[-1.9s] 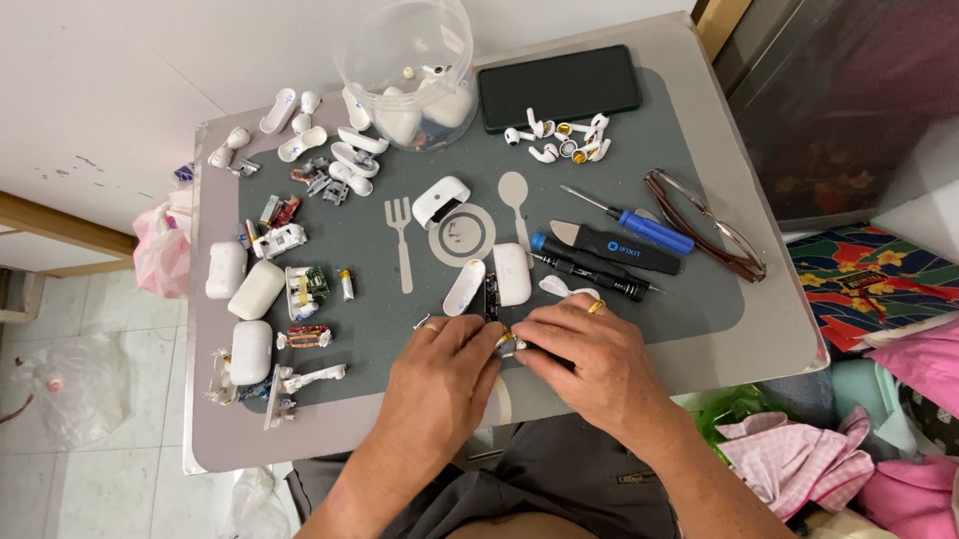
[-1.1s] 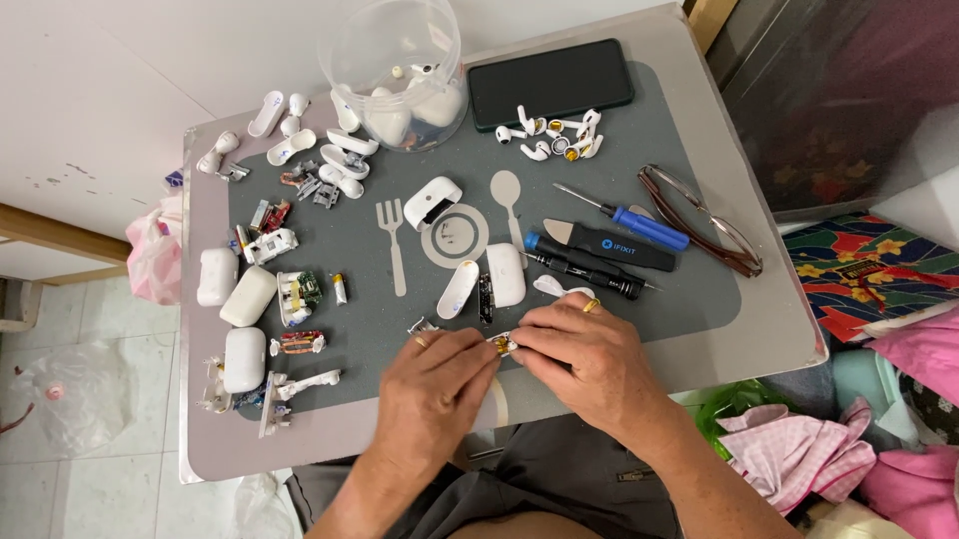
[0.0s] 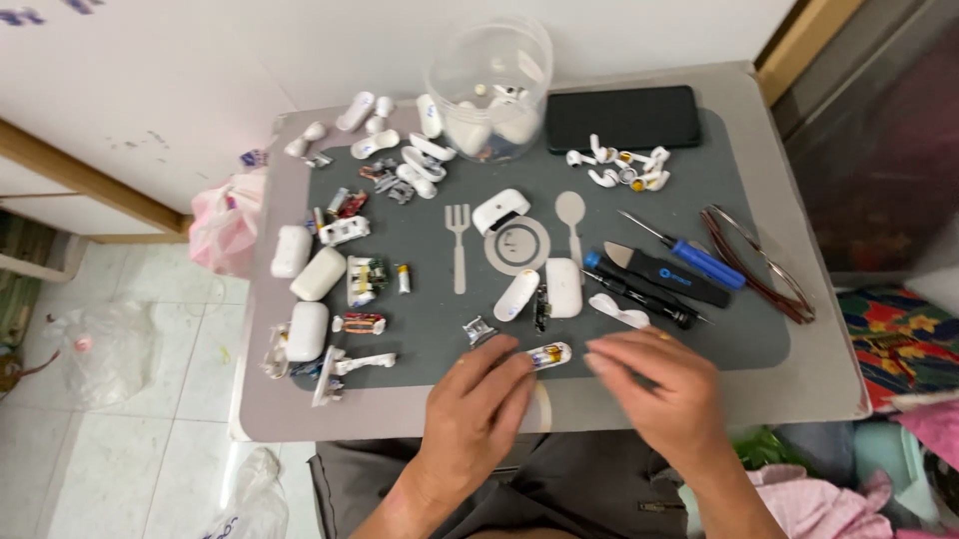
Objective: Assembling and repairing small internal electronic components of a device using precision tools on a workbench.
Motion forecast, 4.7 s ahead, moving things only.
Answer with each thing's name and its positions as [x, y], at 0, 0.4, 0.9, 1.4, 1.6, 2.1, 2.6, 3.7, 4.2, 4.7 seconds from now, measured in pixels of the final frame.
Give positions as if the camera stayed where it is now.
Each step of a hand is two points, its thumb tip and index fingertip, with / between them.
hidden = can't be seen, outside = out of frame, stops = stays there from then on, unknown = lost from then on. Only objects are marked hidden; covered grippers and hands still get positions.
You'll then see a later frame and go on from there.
small black circuit board assembly: [541, 307] [541, 307] [541, 307] [541, 307] [541, 307] [541, 307] [545, 299] [560, 356] [532, 344] [529, 321]
left hand: [521, 375]/[526, 358] [439, 345]/[437, 322] [493, 361]/[482, 335] [525, 372]/[513, 330] [520, 371]/[513, 333] [519, 368]/[512, 338] [521, 313]/[536, 317] [552, 365]/[559, 342] [518, 368]/[515, 339] [525, 341]/[529, 335]
right hand: [591, 358]/[593, 342] [694, 342]/[674, 385] [718, 341]/[668, 339] [568, 367]/[569, 337] [565, 373]/[561, 332] [563, 381]/[567, 326] [622, 347]/[624, 298] [590, 345]/[580, 347] [576, 365]/[582, 335] [562, 385]/[566, 371]

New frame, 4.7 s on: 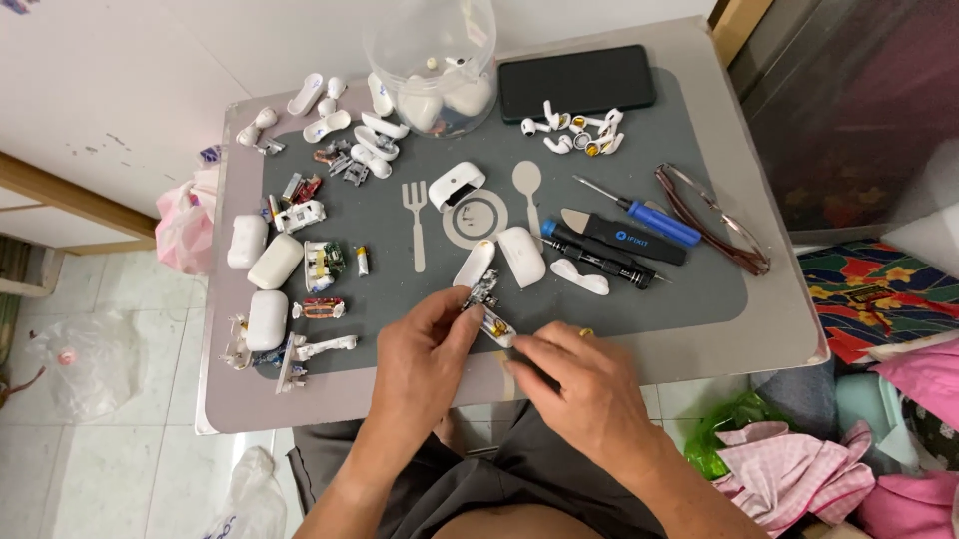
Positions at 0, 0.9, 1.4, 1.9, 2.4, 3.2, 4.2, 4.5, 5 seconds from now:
white earbud case inner shell with battery: [498, 328] [517, 331] [514, 333] [522, 332] [519, 329] [522, 332] [515, 338] stops
small black circuit board assembly: [479, 292] [505, 328] [498, 314] [510, 330] [509, 320] [523, 329] [520, 332] [515, 334] [511, 330]
left hand: [475, 312]/[482, 306] [502, 353]/[496, 331] [496, 339]/[494, 319] [502, 352]/[497, 326] [505, 343]/[498, 312] [512, 347]/[509, 320] [503, 340]/[510, 321] [491, 348]/[508, 322] [505, 350]/[504, 315]
right hand: [514, 352]/[516, 338] [534, 332]/[528, 296] [530, 331]/[526, 306] [531, 335]/[529, 307] [538, 331]/[536, 316] [542, 327]/[538, 310] [542, 323]/[528, 316] [539, 323]/[524, 315] [532, 334]/[518, 309]

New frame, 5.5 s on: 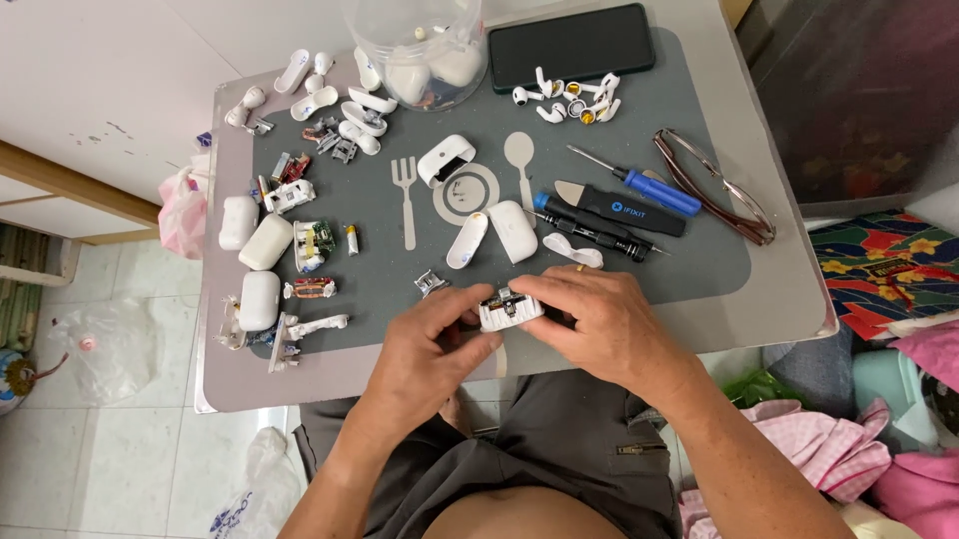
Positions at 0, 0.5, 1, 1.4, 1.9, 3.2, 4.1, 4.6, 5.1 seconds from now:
left hand: [497, 340]/[489, 290] [497, 329]/[494, 288] [496, 337]/[495, 294] [493, 327]/[488, 300] [476, 319]/[485, 311] [486, 322]/[488, 297] stops
right hand: [524, 314]/[508, 281] [523, 314]/[509, 287] [523, 317]/[520, 286] [526, 322]/[518, 292] [523, 321]/[514, 300] [514, 315]/[506, 300] [512, 307]/[507, 291] [582, 279]/[582, 247] [620, 246]/[619, 233]

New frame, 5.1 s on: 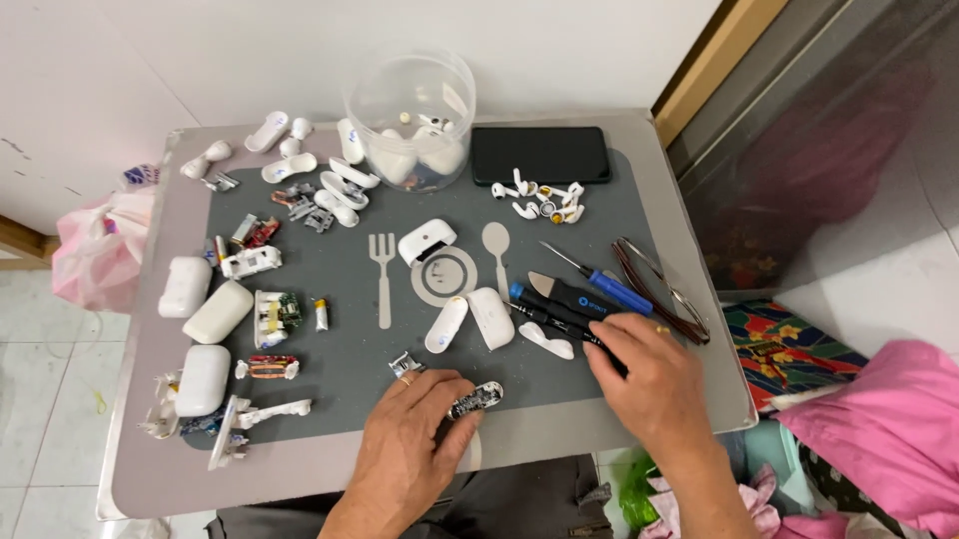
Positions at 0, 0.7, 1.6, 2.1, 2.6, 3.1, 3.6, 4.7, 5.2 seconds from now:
black precision screwdriver: [572, 319] [588, 318] [616, 277] [524, 270] [498, 265] [494, 266] [495, 267] hidden hidden
right hand: [593, 338]/[593, 326] [662, 309]/[655, 303] [598, 285]/[599, 234] [511, 264]/[533, 238] [478, 264]/[495, 236] stops

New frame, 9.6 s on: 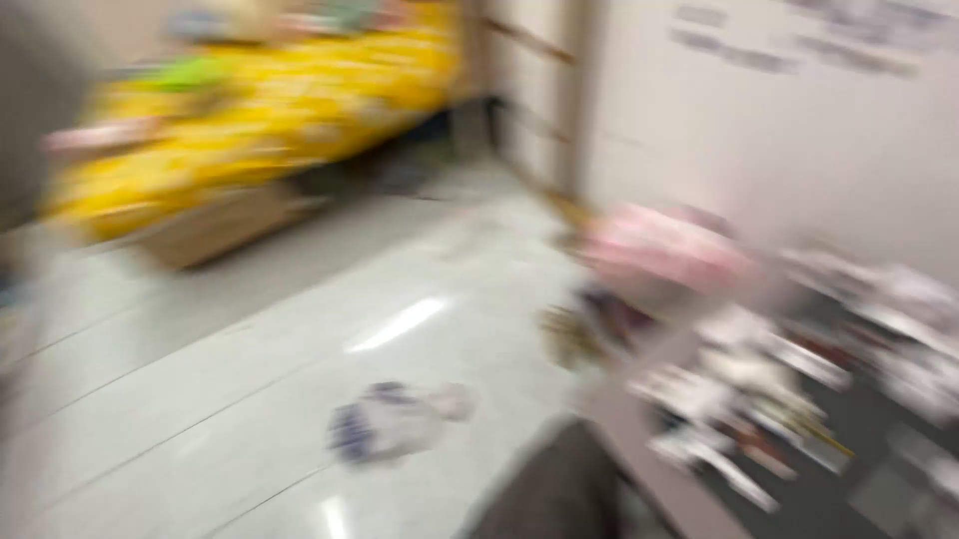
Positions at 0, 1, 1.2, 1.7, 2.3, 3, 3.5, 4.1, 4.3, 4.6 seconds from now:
black precision screwdriver: hidden [724, 352] [735, 354] [886, 482] [821, 510] [796, 496] [792, 494] [796, 494] stops
black screwdriver with blue cap: hidden [698, 324] [709, 326] [845, 440] [782, 468] [758, 443] stops
left hand: [703, 516]/[709, 492] [652, 478]/[649, 452] [655, 479]/[650, 452] [652, 484]/[652, 441] [657, 483]/[658, 449] [655, 478]/[654, 451] [656, 479]/[655, 449] [655, 479]/[657, 453] [659, 481]/[657, 452] [672, 489]/[676, 441]
right hand: [868, 395]/[878, 395] [663, 330]/[684, 323] [671, 327]/[692, 324] [773, 414]/[797, 424] [773, 439]/[788, 469] [745, 418]/[759, 461] [739, 415]/[753, 459] [741, 414]/[754, 460] [744, 414]/[748, 449] [753, 407]/[764, 449]

